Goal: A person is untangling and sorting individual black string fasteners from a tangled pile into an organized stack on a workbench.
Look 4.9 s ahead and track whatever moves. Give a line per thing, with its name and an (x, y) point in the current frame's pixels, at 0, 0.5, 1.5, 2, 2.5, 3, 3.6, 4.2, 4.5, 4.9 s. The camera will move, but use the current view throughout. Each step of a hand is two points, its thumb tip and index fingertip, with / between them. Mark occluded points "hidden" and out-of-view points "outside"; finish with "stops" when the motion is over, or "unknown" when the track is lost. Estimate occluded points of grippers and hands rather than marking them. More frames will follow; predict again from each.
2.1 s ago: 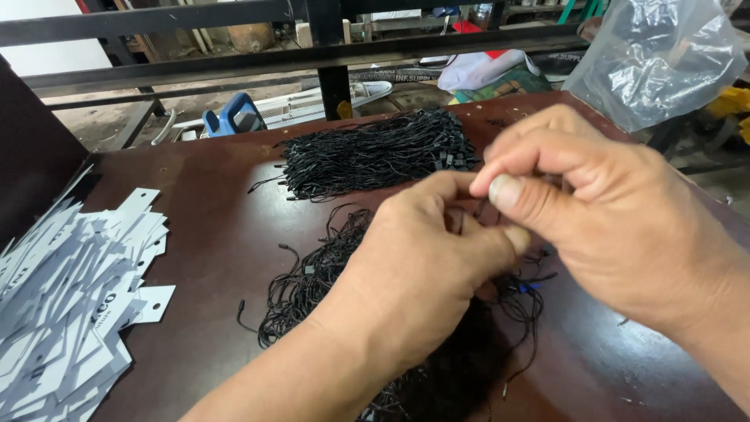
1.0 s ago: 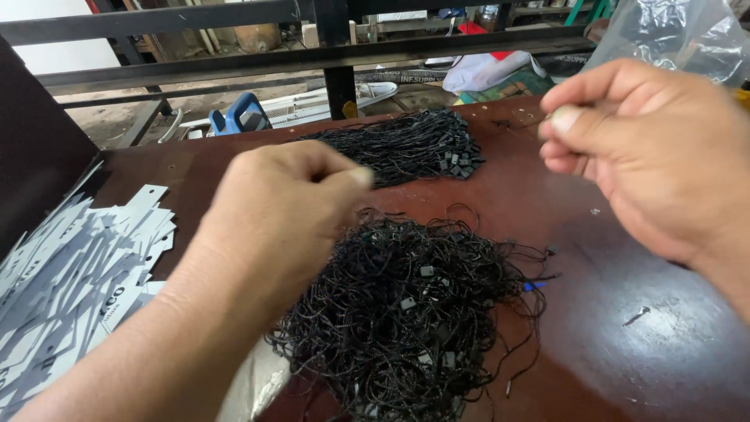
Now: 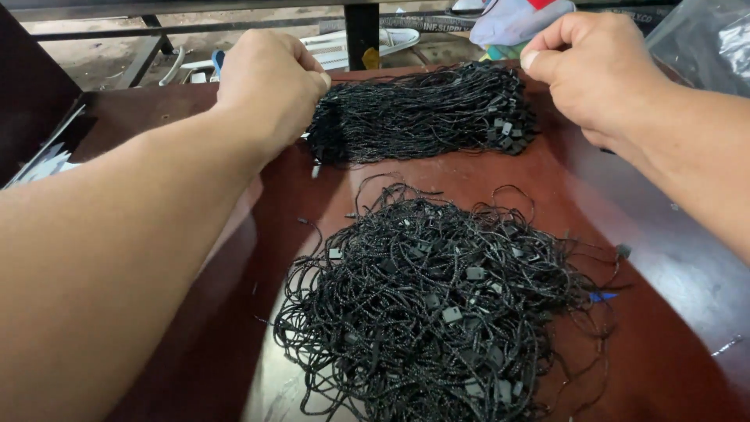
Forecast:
black string fastener: hidden hidden hidden hidden (548, 231) (539, 235) (530, 233) (528, 237) (542, 235) (543, 238)
left hand: (315, 83)/(320, 91) (308, 101)/(318, 102) (442, 242)/(432, 237) (444, 244)/(433, 237) (442, 242)/(436, 237) (443, 242)/(435, 236) (443, 243)/(435, 238) (439, 240)/(437, 233) (453, 249)/(441, 244) (523, 266)/(483, 230)
right hand: (527, 59)/(530, 65) (548, 58)/(542, 56) (534, 272)/(521, 253) (540, 245)/(547, 258) (572, 229)/(564, 209) (565, 233)/(558, 237) (568, 231)/(558, 226) (564, 239)/(565, 246) (577, 232)/(556, 224) (562, 233)/(567, 228)

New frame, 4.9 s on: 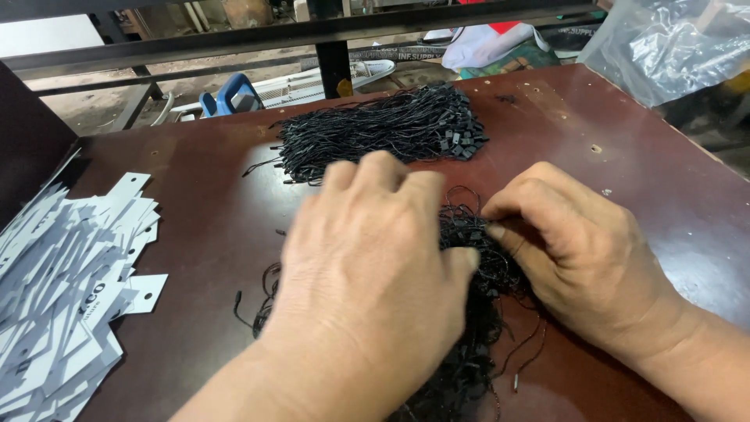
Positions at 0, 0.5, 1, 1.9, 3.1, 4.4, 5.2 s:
black string fastener: (473, 226) (477, 212) (481, 199) (480, 226) (408, 187) (403, 200) (408, 213)
left hand: (457, 251)/(422, 224) (464, 240)/(495, 213) (489, 217)/(465, 242) (463, 214)/(444, 247) (366, 188)/(381, 213) (280, 194)/(290, 213) (286, 229)/(295, 237)
right hand: (488, 221)/(490, 216) (489, 223)/(485, 221) (514, 162)/(494, 167) (500, 233)/(490, 230) (515, 207)/(514, 225) (538, 198)/(522, 193) (538, 195)/(528, 198)

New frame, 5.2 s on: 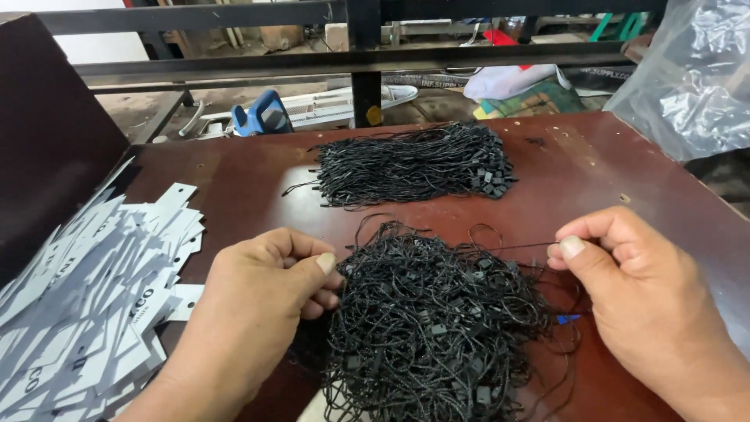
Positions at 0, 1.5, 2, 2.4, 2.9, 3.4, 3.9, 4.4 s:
black string fastener: (445, 251) (416, 141) hidden hidden hidden hidden hidden hidden
black string fastener: hidden hidden hidden hidden hidden (525, 274) (538, 267) (530, 244)
left hand: (330, 256)/(338, 265) (339, 147)/(331, 164) (345, 183)/(347, 188) (409, 269)/(403, 271) (409, 271)/(402, 273) (442, 255)/(407, 251) (529, 273)/(535, 264) (542, 243)/(539, 245)
right hand: (573, 243)/(562, 245) (506, 130)/(499, 132) (511, 281)/(495, 269) (534, 276)/(520, 274) (539, 271)/(537, 287) (548, 266)/(535, 266) (546, 233)/(536, 210) (535, 188)/(539, 199)

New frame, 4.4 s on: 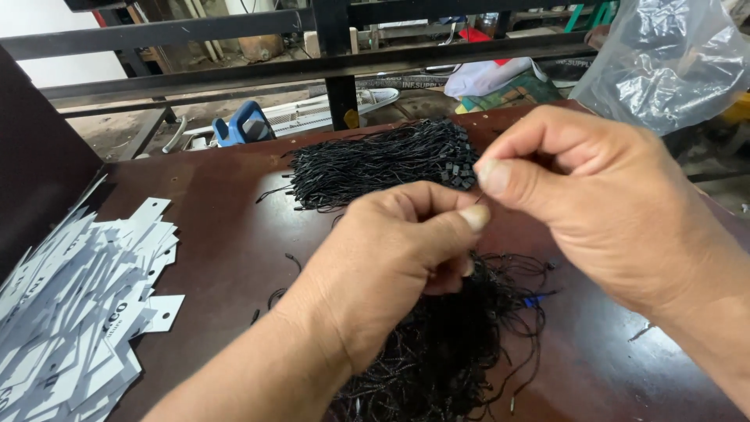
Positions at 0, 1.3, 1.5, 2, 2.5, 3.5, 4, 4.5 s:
black string fastener: (478, 223) (421, 222) (423, 235) (415, 227) (385, 144) (381, 139) hidden hidden
left hand: (485, 219)/(485, 222) (311, 228)/(330, 227) (315, 241)/(325, 251) (295, 238)/(309, 255) (293, 153)/(286, 178) (279, 166)/(287, 171) (376, 282)/(364, 265) (366, 283)/(360, 265)
right hand: (482, 170)/(485, 180) (530, 225)/(528, 206) (528, 229)/(526, 211) (531, 207)/(527, 196) (477, 137)/(477, 135) (481, 120)/(474, 115) (496, 274)/(473, 265) (545, 265)/(519, 249)

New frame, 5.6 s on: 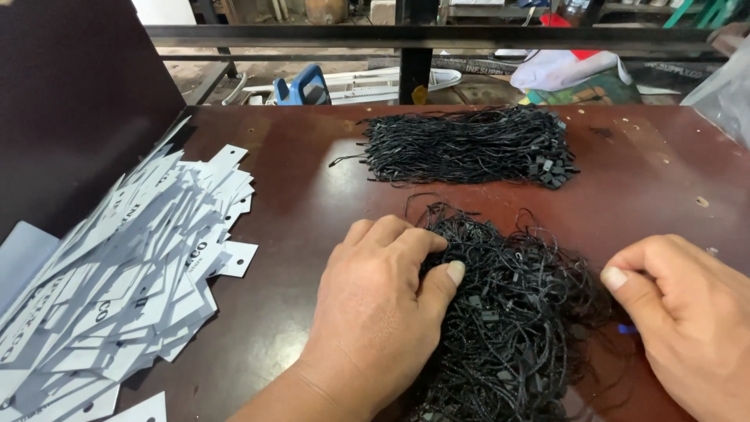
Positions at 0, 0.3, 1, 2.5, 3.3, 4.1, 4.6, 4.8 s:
black string fastener: (589, 274) (607, 264) (608, 240) (644, 154) (595, 218) (586, 218) (499, 222) (510, 213)
left hand: (455, 262)/(441, 247) (536, 332)/(503, 236) (672, 262)/(651, 226) (651, 161)/(640, 163) (593, 188)/(584, 224) (588, 219)/(599, 231) (434, 208)/(437, 220) (402, 194)/(413, 206)
right hand: (619, 268)/(616, 281) (643, 268)/(638, 260) (651, 212)/(647, 173) (645, 152)/(676, 121) (625, 166)/(624, 143) (601, 202)/(570, 193) (609, 235)/(601, 221) (627, 221)/(629, 214)

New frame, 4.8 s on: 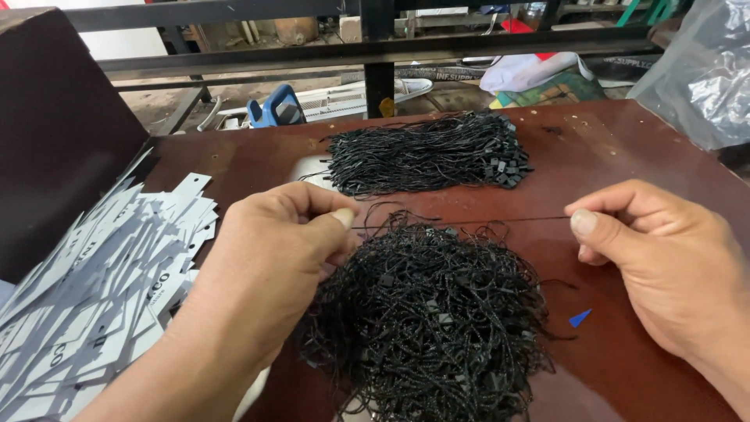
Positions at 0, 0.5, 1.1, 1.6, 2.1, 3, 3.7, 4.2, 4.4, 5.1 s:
black string fastener: (459, 223) (447, 143) (431, 123) (431, 132) hidden hidden hidden hidden hidden hidden
left hand: (350, 215)/(361, 227) (348, 151)/(348, 146) (330, 144)/(348, 137) (338, 152)/(351, 151) (401, 243)/(395, 253) (408, 252)/(403, 259) (409, 247)/(402, 240) (421, 268)/(420, 262) (412, 276)/(409, 262) (540, 290)/(530, 207)
right hand: (574, 220)/(575, 214) (546, 134)/(560, 126) (512, 110)/(519, 107) (507, 120)/(512, 117) (511, 267)/(488, 251) (534, 300)/(533, 290) (556, 280)/(543, 286) (545, 298)/(544, 303) (561, 297)/(549, 284) (555, 249)/(540, 252)

